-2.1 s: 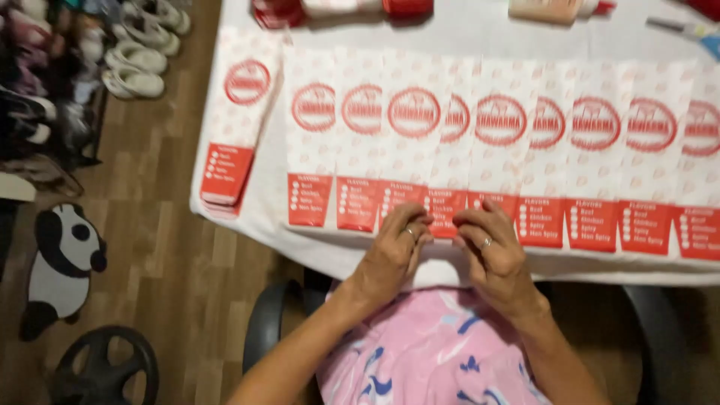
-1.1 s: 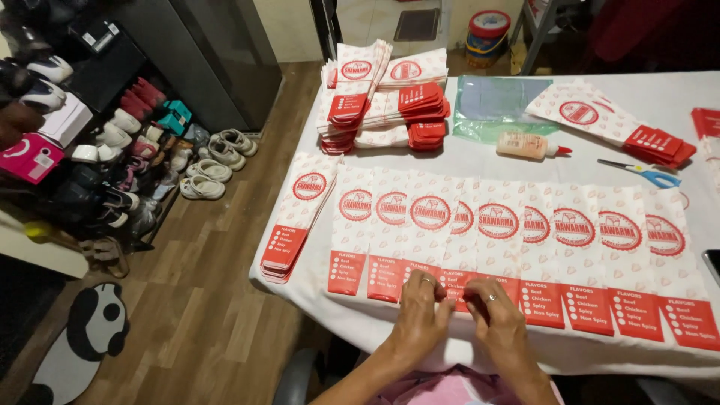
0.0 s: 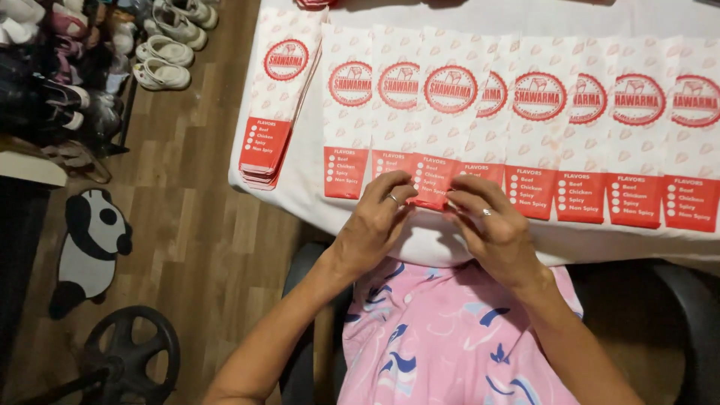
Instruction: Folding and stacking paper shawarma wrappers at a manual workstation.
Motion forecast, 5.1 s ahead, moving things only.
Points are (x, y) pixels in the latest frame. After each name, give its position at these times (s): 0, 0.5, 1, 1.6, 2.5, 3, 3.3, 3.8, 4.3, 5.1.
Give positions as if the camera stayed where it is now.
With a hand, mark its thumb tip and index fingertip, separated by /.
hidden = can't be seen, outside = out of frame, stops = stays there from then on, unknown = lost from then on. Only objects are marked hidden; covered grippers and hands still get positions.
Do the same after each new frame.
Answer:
left hand: (414, 208)/(417, 193) (415, 203)/(418, 197) (418, 203)/(417, 201) (422, 196)/(417, 191) (432, 196)/(418, 189) (395, 203)/(386, 180) (376, 201)/(376, 189) (375, 205)/(376, 198) (378, 198)/(370, 203) (390, 193)/(373, 190)
right hand: (444, 213)/(446, 194) (445, 202)/(441, 198) (447, 204)/(448, 205) (444, 196)/(456, 193) (438, 196)/(453, 189) (426, 197)/(429, 186) (399, 201)/(396, 197) (400, 202)/(398, 203) (400, 200)/(406, 204) (402, 195)/(404, 192)

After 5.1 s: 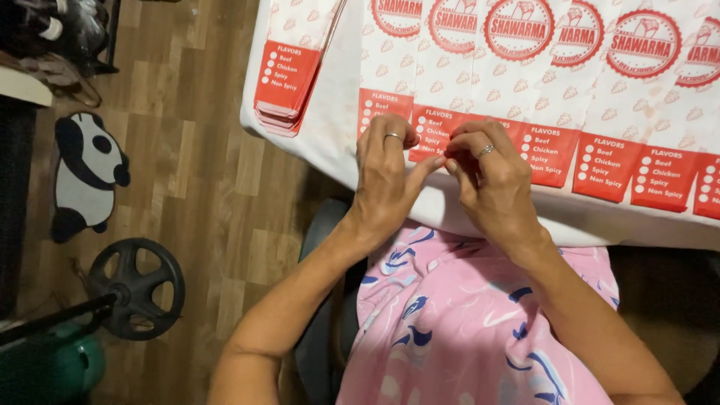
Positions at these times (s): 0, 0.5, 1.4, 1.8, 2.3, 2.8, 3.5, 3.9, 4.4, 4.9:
left hand: (432, 151)/(413, 145) (407, 149)/(416, 144) (348, 151)/(348, 145) (349, 152)/(348, 153) (349, 143)/(337, 143) (350, 135)/(345, 132) (382, 143)/(357, 127) (363, 141)/(359, 133) (462, 199)/(472, 192) (439, 170)/(457, 176)
right hand: (446, 154)/(451, 151) (443, 155)/(452, 153) (377, 152)/(381, 150) (369, 155)/(378, 158) (379, 149)/(388, 146) (381, 145)/(386, 141) (373, 155)/(385, 127) (387, 161)/(393, 135) (490, 205)/(488, 191) (537, 197)/(536, 183)

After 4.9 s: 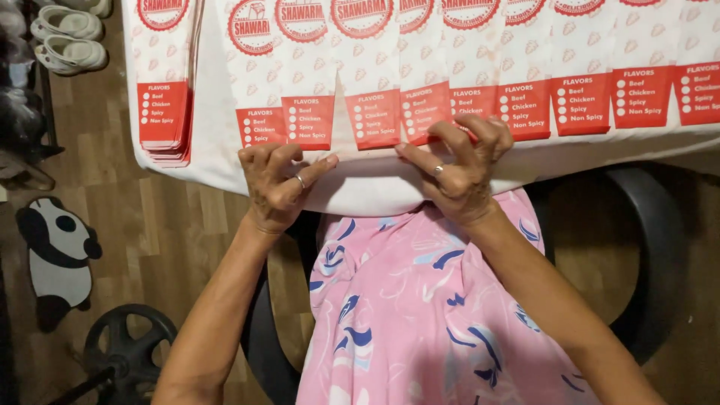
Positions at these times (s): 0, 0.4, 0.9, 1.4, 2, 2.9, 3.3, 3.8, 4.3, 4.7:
left hand: (315, 159)/(333, 160) (290, 163)/(302, 154) (294, 158)/(294, 163) (425, 120)/(442, 101) (435, 125)/(424, 97) (422, 134)/(421, 88) (418, 133)/(436, 102) (541, 125)/(551, 113) (573, 130)/(583, 113) (567, 116)/(591, 107)
right hand: (404, 158)/(402, 147) (442, 153)/(422, 149) (438, 161)/(429, 158) (464, 108)/(462, 101) (439, 116)/(447, 101) (448, 113)/(449, 98) (459, 118)/(456, 94) (619, 106)/(623, 101) (601, 102)/(615, 101) (613, 104)/(617, 98)

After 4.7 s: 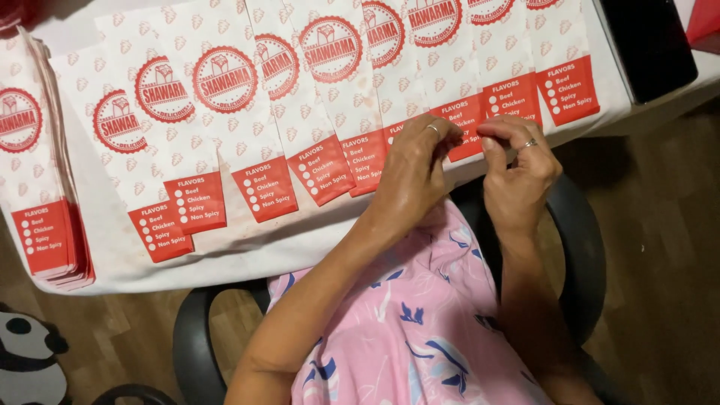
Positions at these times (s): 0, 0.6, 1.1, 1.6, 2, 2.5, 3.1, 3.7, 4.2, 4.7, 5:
bunch of red and white shawarma wrappers: (347, 90) (347, 90) (347, 90) (339, 88) (316, 89) (292, 80) (189, 34) (211, 30) (226, 33) (221, 26) (207, 19)
red and white shawarma wrapper: (136, 158) (136, 158) (136, 158) (122, 143) (121, 132) hidden hidden hidden hidden hidden hidden
left hand: (447, 148)/(464, 138) (418, 172)/(417, 147) (362, 156)/(368, 135) (143, 134)/(69, 123) (176, 121)/(101, 111) (229, 72)/(188, 66) (175, 39)/(214, 19) (190, 38)/(194, 45) (182, 27)/(186, 37) (172, 31)/(183, 32) (187, 43)/(192, 34)
right hand: (481, 132)/(481, 128) (424, 150)/(434, 141) (531, 90)/(551, 70) (523, 27)/outside (467, 57)/(482, 34) (318, 93)/(329, 57) (245, 33)/outside (303, 13)/outside (296, 24)/outside (343, 19)/(349, 16) (326, 32)/(328, 3)

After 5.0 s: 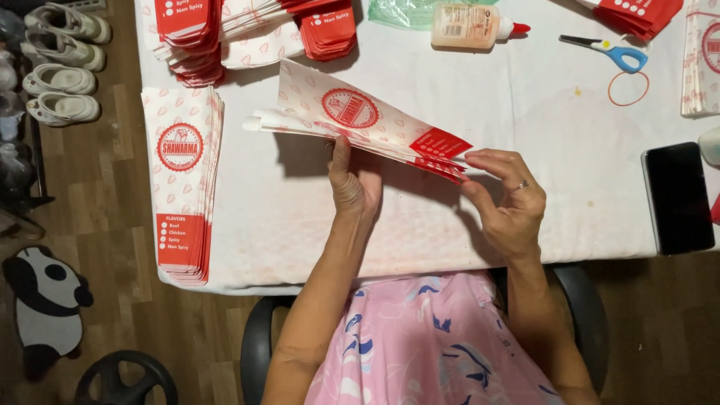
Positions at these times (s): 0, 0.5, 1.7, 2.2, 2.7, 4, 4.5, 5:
bunch of red and white shawarma wrappers: (364, 126) (366, 130) (387, 156) (399, 145) (394, 151) (387, 146) (392, 135) (395, 146)
left hand: (341, 134)/(340, 121) (343, 136)/(340, 121) (340, 167)/(324, 114) (329, 172)/(304, 146) (282, 147)/(277, 133) (323, 161)/(282, 149) (343, 152)/(304, 119) (346, 148)/(313, 122)
right hand: (464, 179)/(470, 161) (487, 166)/(488, 166) (471, 160)/(478, 153) (478, 151)/(494, 137) (473, 151)/(484, 148) (446, 161)/(463, 135) (452, 158)/(494, 118) (496, 154)/(499, 146)

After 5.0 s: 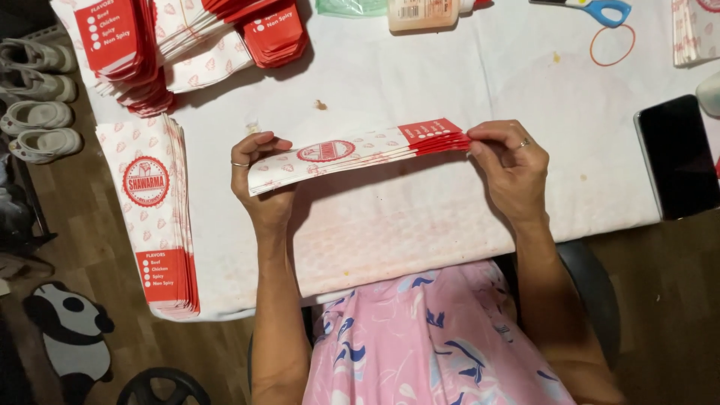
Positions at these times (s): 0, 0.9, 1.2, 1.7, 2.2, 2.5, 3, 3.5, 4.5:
bunch of red and white shawarma wrappers: (358, 153) (355, 148) (355, 147) (354, 138) (353, 136) (353, 134) (353, 130) (354, 131) (356, 135)
right hand: (470, 142)/(472, 134) (468, 133)/(469, 131) (469, 129)/(465, 129) (465, 129)/(467, 124) (452, 125)/(464, 115) (453, 123)/(466, 113) (445, 126)/(463, 119) (446, 133)/(471, 120) (470, 123)/(471, 118)

